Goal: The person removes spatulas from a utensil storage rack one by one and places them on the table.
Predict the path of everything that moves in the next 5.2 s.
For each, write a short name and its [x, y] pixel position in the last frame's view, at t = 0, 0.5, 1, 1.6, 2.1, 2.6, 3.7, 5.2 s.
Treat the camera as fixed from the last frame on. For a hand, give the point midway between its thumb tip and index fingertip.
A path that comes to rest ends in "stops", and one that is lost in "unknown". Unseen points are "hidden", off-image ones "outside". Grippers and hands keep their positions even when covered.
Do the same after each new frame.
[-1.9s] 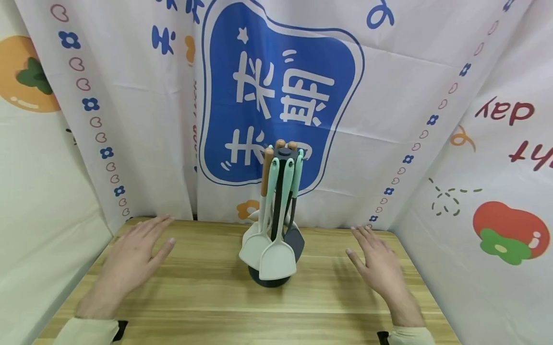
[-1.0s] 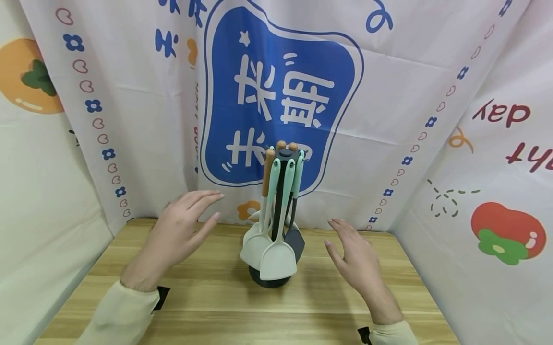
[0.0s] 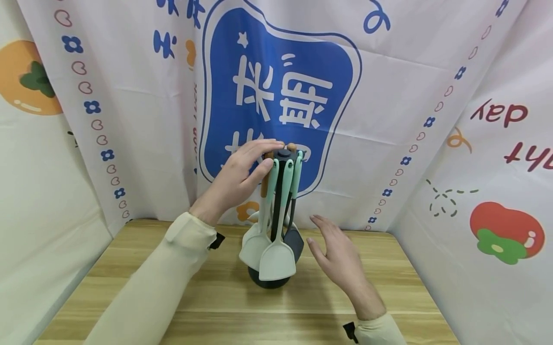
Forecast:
dark gray spatula with mint handle: [292, 213] [292, 213] [292, 212] [293, 213] [300, 212] [308, 212] [328, 210] [335, 214]
right hand: [302, 227] [297, 217] [287, 210] [285, 210] [292, 210] [299, 208] [315, 203] [328, 209]

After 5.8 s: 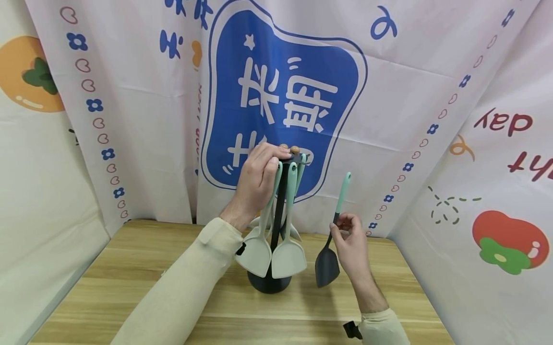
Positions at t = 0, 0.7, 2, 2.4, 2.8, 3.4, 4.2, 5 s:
dark gray spatula with mint handle: [333, 230] [324, 245] [310, 272] [308, 277] [306, 281] [305, 282] [307, 287] [307, 287]
right hand: [327, 221] [319, 232] [303, 258] [301, 263] [297, 266] [295, 268] [302, 247] [295, 229]

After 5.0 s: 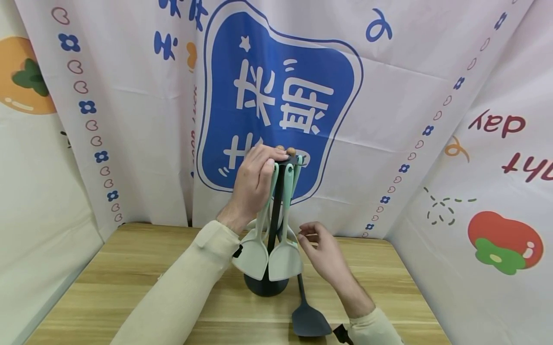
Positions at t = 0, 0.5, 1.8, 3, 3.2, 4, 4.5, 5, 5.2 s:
white spatula with mint handle: [284, 229] [284, 229] [283, 235] [297, 238] [303, 237] [324, 245] [332, 252] [336, 259] [337, 262]
right hand: [292, 232] [283, 228] [276, 234] [289, 241] [296, 240] [316, 245] [324, 251] [328, 255] [328, 258]

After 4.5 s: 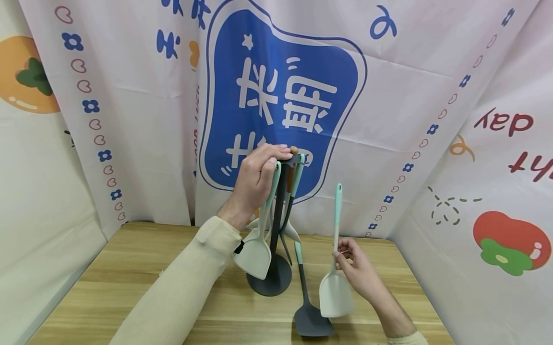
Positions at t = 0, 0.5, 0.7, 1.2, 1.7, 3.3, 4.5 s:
white spatula with mint handle: [335, 252] [339, 258] [340, 262] [338, 271] [336, 277] [333, 285] [334, 292]
right hand: [327, 251] [330, 255] [331, 258] [328, 267] [327, 273] [324, 279] [313, 256]

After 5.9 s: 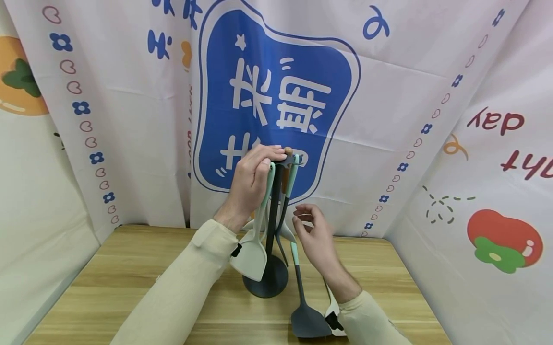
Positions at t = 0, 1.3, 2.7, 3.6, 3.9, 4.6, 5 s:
dark gray spatula with mint handle: [283, 216] [284, 217] [301, 222] [329, 221] [336, 225] [349, 237] [353, 246]
right hand: [288, 212] [281, 203] [295, 204] [325, 205] [331, 209] [342, 220] [343, 228]

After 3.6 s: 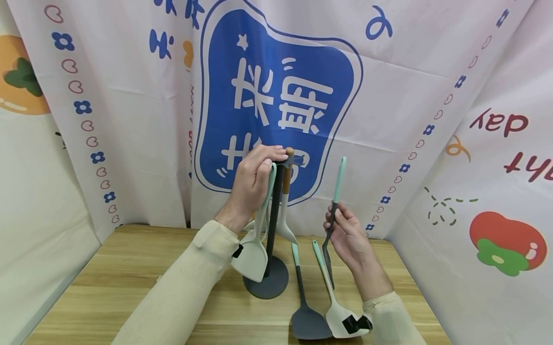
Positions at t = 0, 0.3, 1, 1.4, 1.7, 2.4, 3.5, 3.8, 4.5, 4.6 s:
dark gray spatula with mint handle: [331, 222] [337, 226] [350, 238] [354, 248] [357, 253] [363, 267] [359, 280] [358, 282] stops
right hand: [326, 206] [332, 210] [343, 221] [345, 229] [348, 234] [348, 246] [346, 259] [345, 261] [345, 265] [345, 266]

